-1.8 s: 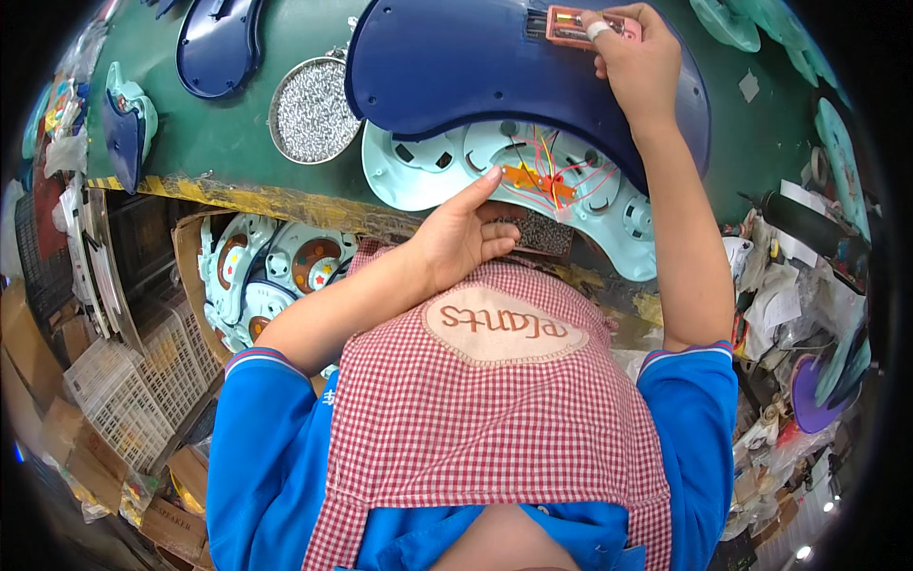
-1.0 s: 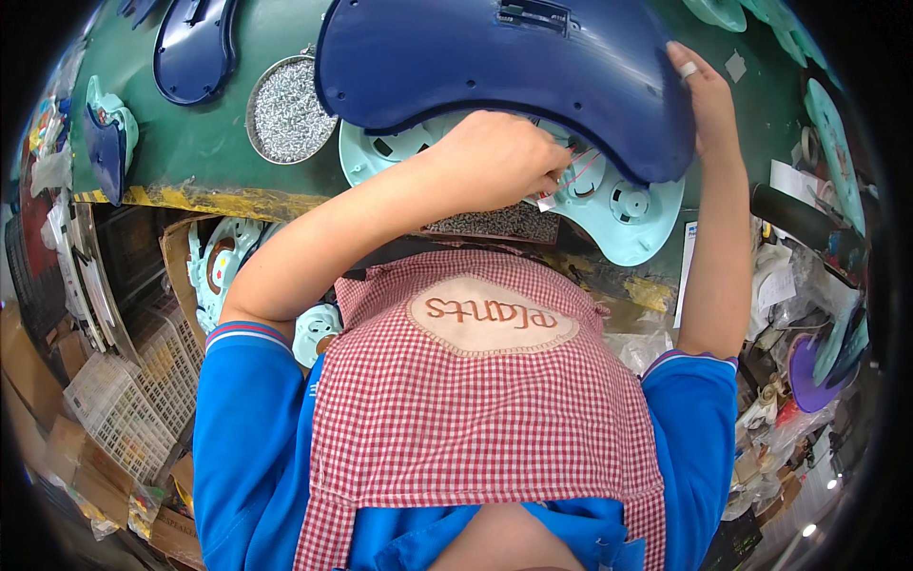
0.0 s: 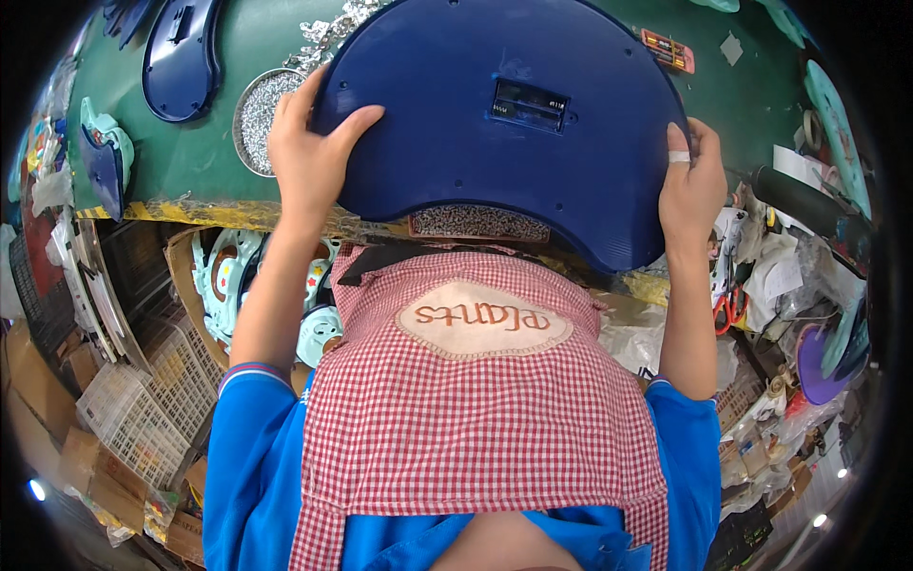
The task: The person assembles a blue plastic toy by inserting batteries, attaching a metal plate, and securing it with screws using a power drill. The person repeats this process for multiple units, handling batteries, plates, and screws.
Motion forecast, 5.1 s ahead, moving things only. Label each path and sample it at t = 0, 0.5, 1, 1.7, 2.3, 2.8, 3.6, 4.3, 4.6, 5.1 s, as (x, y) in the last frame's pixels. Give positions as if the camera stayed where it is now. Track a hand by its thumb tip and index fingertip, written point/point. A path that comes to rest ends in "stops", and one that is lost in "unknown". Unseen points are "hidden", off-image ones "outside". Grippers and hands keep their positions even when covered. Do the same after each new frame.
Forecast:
navy blue plastic back panel: (506, 121) (518, 112) (527, 119) (502, 104) stops
gray battery cover plate: (732, 49) (732, 49) (738, 48) (626, 9) (535, 100) (531, 98) stops
black electric screwdriver: (806, 204) (806, 204) (806, 204) (806, 204) (806, 204) (806, 204) (727, 216) (528, 281) (554, 253) (711, 312)
left hand: (383, 113)/(325, 71) (500, 18)/(433, 2) outside outside (493, 144)/(489, 138) (503, 143)/(490, 144) (505, 176)/(496, 159) (440, 175)/(443, 155) (461, 188)/(459, 172) (533, 176)/(532, 167)
right hand: (670, 123)/(684, 123) (599, 20)/(616, 29) (713, 39)/(732, 51) (653, 1)/outside (568, 100)/(557, 88) (565, 103)/(601, 17) (756, 333)/(756, 59) (521, 370)/(574, 47) (562, 358)/(603, 11) (667, 360)/(749, 146)

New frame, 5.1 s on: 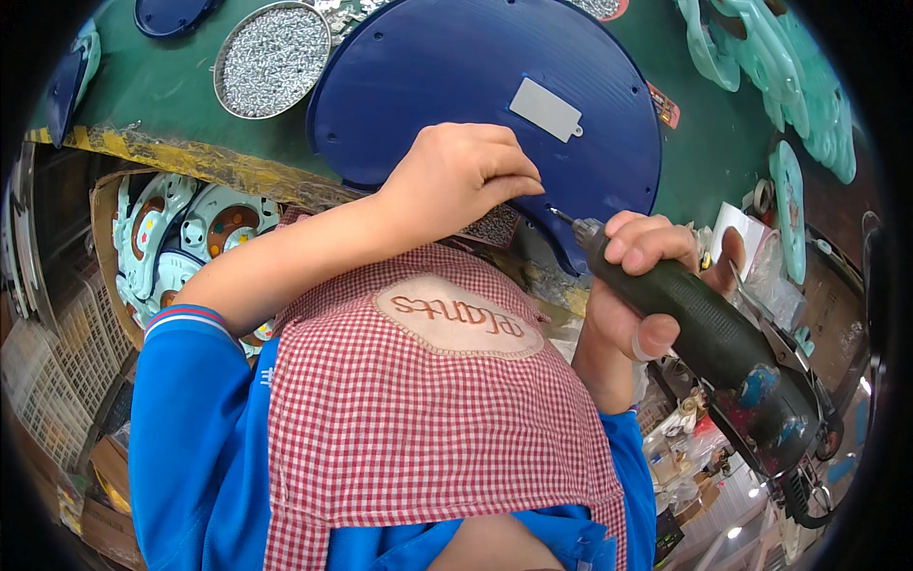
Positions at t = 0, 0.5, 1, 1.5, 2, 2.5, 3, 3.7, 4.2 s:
black electric screwdriver: (706, 328) (722, 315) (717, 368) (737, 344) (742, 281) (757, 223) (755, 308) (758, 290) (770, 244)
left hand: (527, 185)/(528, 176) (540, 218)/(577, 198) (445, 223)/(453, 216) (525, 217)/(529, 208) (556, 184)/(561, 171) (559, 152)/(557, 140) (621, 214)/(628, 199) (627, 190)/(630, 177) (636, 170)/(635, 148)
right hand: (663, 364)/(740, 213) (710, 405)/(767, 218) (702, 402)/(760, 308) (719, 370)/(766, 261) (728, 350)/(775, 188) (744, 225)/(765, 113) (762, 358)/(798, 252) (746, 264)/(769, 222) (787, 304)/(814, 188)

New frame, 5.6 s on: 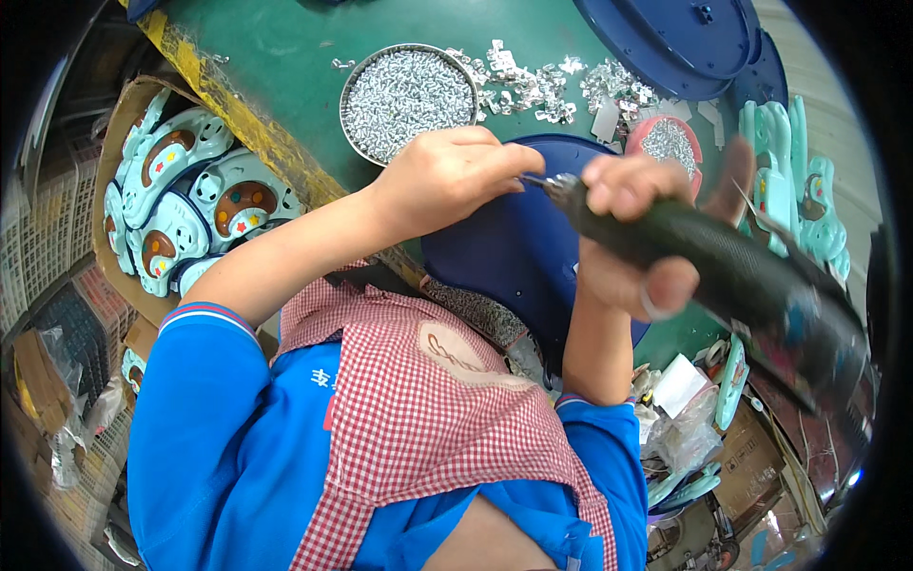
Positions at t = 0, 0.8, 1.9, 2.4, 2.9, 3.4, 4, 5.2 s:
navy blue plastic back panel: (525, 246) (525, 246) (525, 246) (525, 246) (525, 246) (552, 230) (112, 221) hidden
gray battery cover plate: (596, 266) (596, 266) (596, 266) (596, 266) (596, 266) (376, 249) (125, 252) hidden
black electric screwdriver: (720, 271) (761, 275) (745, 387) (723, 415) (628, 462) (524, 379) (703, 445) (697, 437)
left hand: (513, 185)/(530, 167) (594, 190)/(614, 162) (658, 162)/(649, 148) (596, 303)/(605, 293) (491, 272)/(500, 261) (462, 255)/(458, 178) (78, 197)/(54, 172) unknown
right hand: (688, 315)/(734, 135) (711, 235)/(753, 186) (728, 364)/(761, 328) (701, 453)/(759, 371) (618, 472)/(722, 314) (473, 347)/(556, 186) (716, 433)/(748, 396) (636, 396)/(658, 397)

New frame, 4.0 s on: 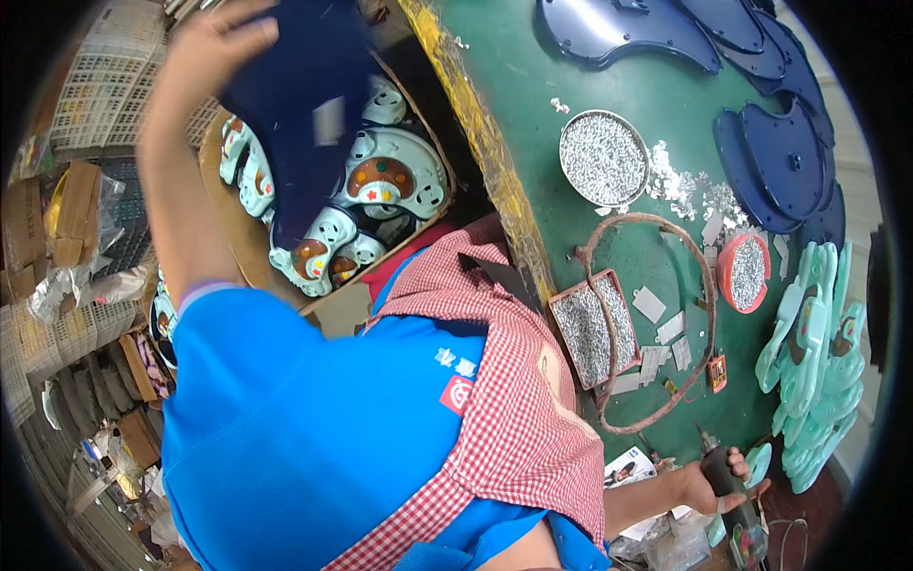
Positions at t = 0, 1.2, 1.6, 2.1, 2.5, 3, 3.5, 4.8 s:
navy blue plastic back panel: hidden outside outside outside hidden (683, 287) (680, 304) (690, 327)
mint green toy shell: hidden (745, 363) (639, 301) (700, 361) stops
mint green toy shell: hidden (786, 384) (655, 331) (679, 303) (796, 281) stops
left hand: (299, 51)/(284, 15) outside unknown
right hand: (740, 498)/(766, 477) (683, 455)/(699, 459) (589, 438)/(593, 436) (687, 374)/(693, 365) (667, 270)/(679, 262) (707, 325)/(711, 312) (686, 348)/(702, 341) (698, 360)/(702, 344)

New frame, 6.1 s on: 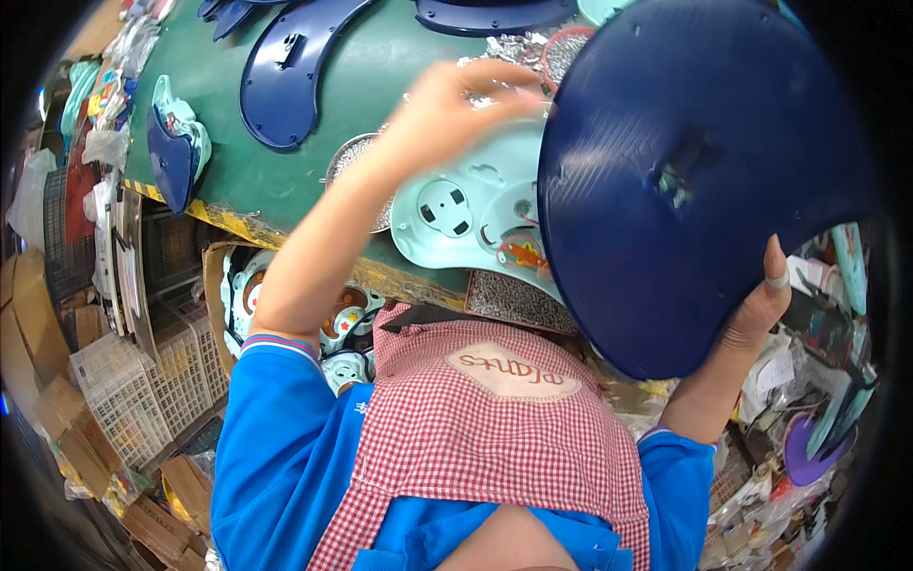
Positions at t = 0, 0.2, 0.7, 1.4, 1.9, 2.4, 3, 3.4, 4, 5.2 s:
pink battery holder: hidden hidden hidden hidden hidden (655, 146) (624, 130) (655, 151) (695, 183) (695, 183)
navy blue plastic back panel: (685, 171) (643, 210) (631, 196) (627, 211) (616, 160) (561, 144) (561, 144) (575, 147) (567, 234) (572, 236)
mint green toy shell: (492, 207) (492, 207) (492, 207) (492, 207) (492, 207) (492, 207) (539, 254) (553, 260) hidden hidden
left hand: (532, 129)/(540, 98) (458, 73)/(449, 68) (568, 165)/(569, 154) (620, 165)/(627, 143) (583, 32)/(568, 56) (566, 312)/(569, 312) (500, 237)/(526, 267) (460, 169)/(449, 134) (466, 166)/(452, 137) (604, 160)/(557, 113)
right hand: (749, 249)/(724, 209) (720, 237)/(690, 205) (708, 233)/(660, 179) (696, 238)/(651, 184) (717, 214)/(704, 176) (681, 147)/(682, 134) (629, 114)/(631, 110) (731, 169)/(730, 172) (693, 287)/(699, 276) (680, 190)/(688, 185)

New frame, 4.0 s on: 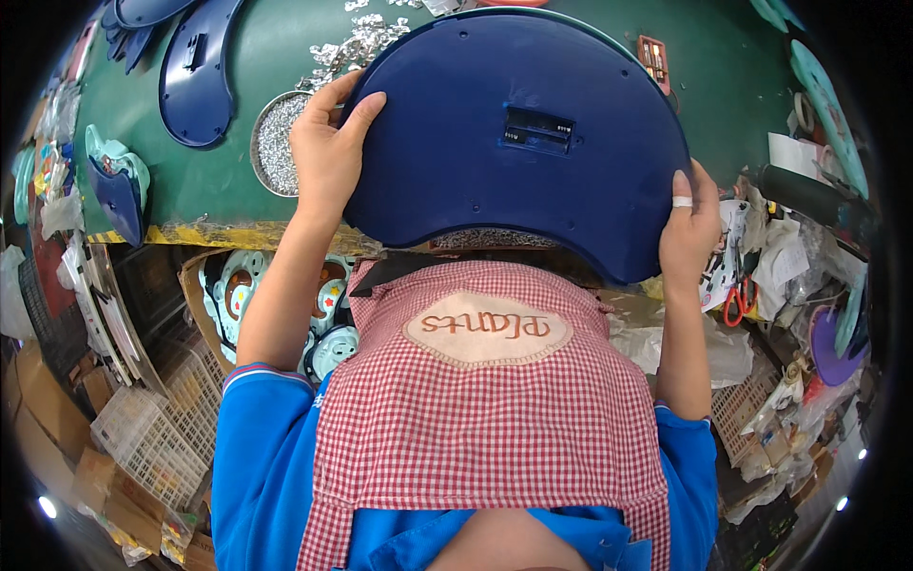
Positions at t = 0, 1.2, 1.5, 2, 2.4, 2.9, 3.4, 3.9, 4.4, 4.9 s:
black electric screwdriver: (810, 200) (810, 200) (810, 200) (810, 200) (810, 200) (810, 200) (810, 200) (810, 200) (810, 200) (746, 243)
gray battery cover plate: hidden hidden hidden hidden hidden outside (556, 121) (553, 115) stops
left hand: (382, 94)/(361, 71) (537, 47)/(471, 14) (534, 53)/(480, 9) (510, 70)/(457, 33) outside outside (503, 149)/(506, 135) (518, 158)/(519, 146) (504, 157)/(492, 146) (523, 196)/(519, 182)
right hand: (679, 169)/(683, 158) (636, 66)/(644, 62) (632, 38)/(633, 52) (592, 2)/outside outside outside (577, 110)/(575, 88) (581, 111)/(591, 64) (803, 267)/(814, 249) (758, 333)/(773, 123)

